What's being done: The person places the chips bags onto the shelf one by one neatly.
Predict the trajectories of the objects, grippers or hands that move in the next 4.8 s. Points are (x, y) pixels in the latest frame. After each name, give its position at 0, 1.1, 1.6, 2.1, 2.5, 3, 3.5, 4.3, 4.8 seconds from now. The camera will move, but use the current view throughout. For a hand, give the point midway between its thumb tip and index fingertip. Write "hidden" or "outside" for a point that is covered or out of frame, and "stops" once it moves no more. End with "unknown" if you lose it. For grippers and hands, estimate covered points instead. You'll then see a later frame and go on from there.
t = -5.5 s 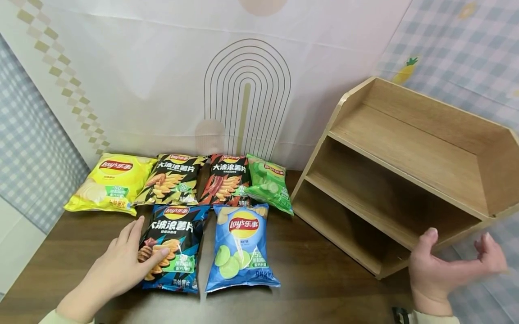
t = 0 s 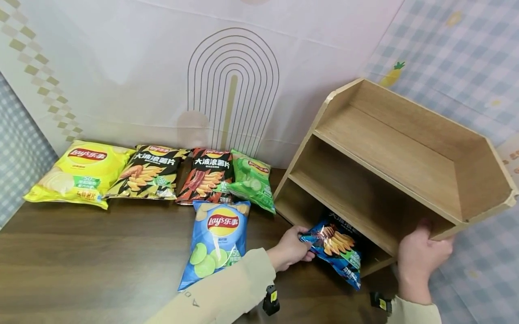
light blue lime chips bag: (218, 245) (218, 245) (218, 245) (218, 245) (218, 245) (214, 249) (216, 250) (215, 258) (217, 258)
left hand: (312, 236) (287, 239) (256, 226) (221, 220) (208, 224) (204, 231) (208, 234) (208, 241) (211, 239)

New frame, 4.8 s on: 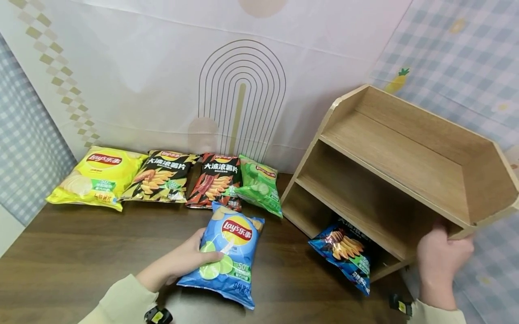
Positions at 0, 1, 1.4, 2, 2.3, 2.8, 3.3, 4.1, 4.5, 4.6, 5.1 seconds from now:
light blue lime chips bag: (227, 255) (269, 261) (290, 258) (305, 243) (305, 236) (295, 231) (294, 235) (300, 228) (308, 218) stops
left hand: (220, 240) (259, 242) (280, 240) (295, 226) (295, 220) (275, 217) (276, 227) (290, 228) (301, 214) (303, 213) (302, 228)

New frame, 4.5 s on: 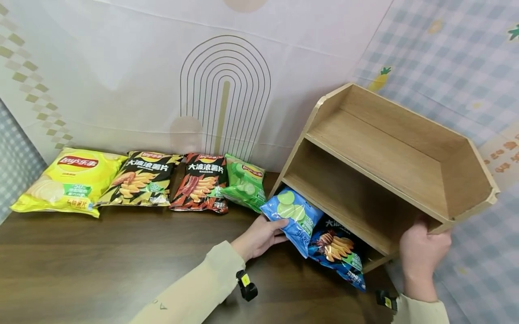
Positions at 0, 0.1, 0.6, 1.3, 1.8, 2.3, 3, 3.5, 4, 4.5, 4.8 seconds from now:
green chips bag: (244, 184) (244, 184) (244, 184) (244, 184) (244, 184) (244, 184) (245, 181) (245, 180) (245, 180) (248, 177) (238, 174)
left hand: (289, 214) (290, 212) (290, 227) (286, 231) (267, 220) (247, 205) (250, 188) (250, 188) (247, 182) (244, 180) (233, 177)

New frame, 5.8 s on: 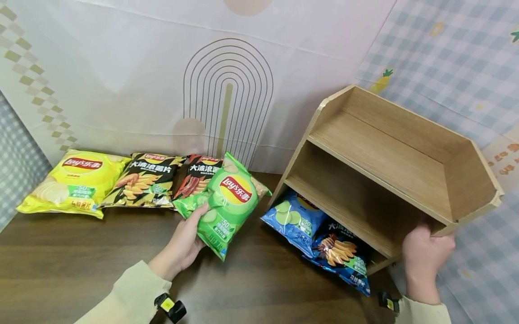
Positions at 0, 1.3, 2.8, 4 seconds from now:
green chips bag: (225, 205) (267, 230) (320, 196) (322, 199)
left hand: (212, 204) (249, 223) (308, 195) (295, 195)

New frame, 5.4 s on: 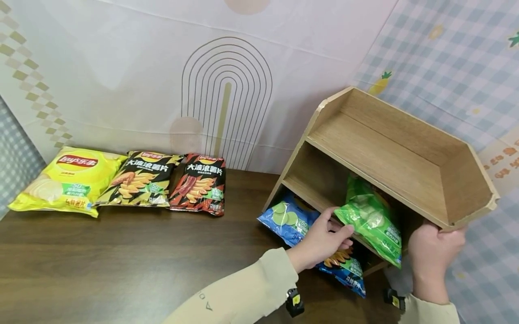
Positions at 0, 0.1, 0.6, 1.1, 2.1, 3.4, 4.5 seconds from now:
black and red wavy chips bag: (199, 184) (199, 184) (199, 184) (199, 184) (199, 184) (205, 189) (211, 209)
left hand: (349, 217) (349, 216) (336, 223) (298, 228) (229, 189) (220, 194) (209, 202)

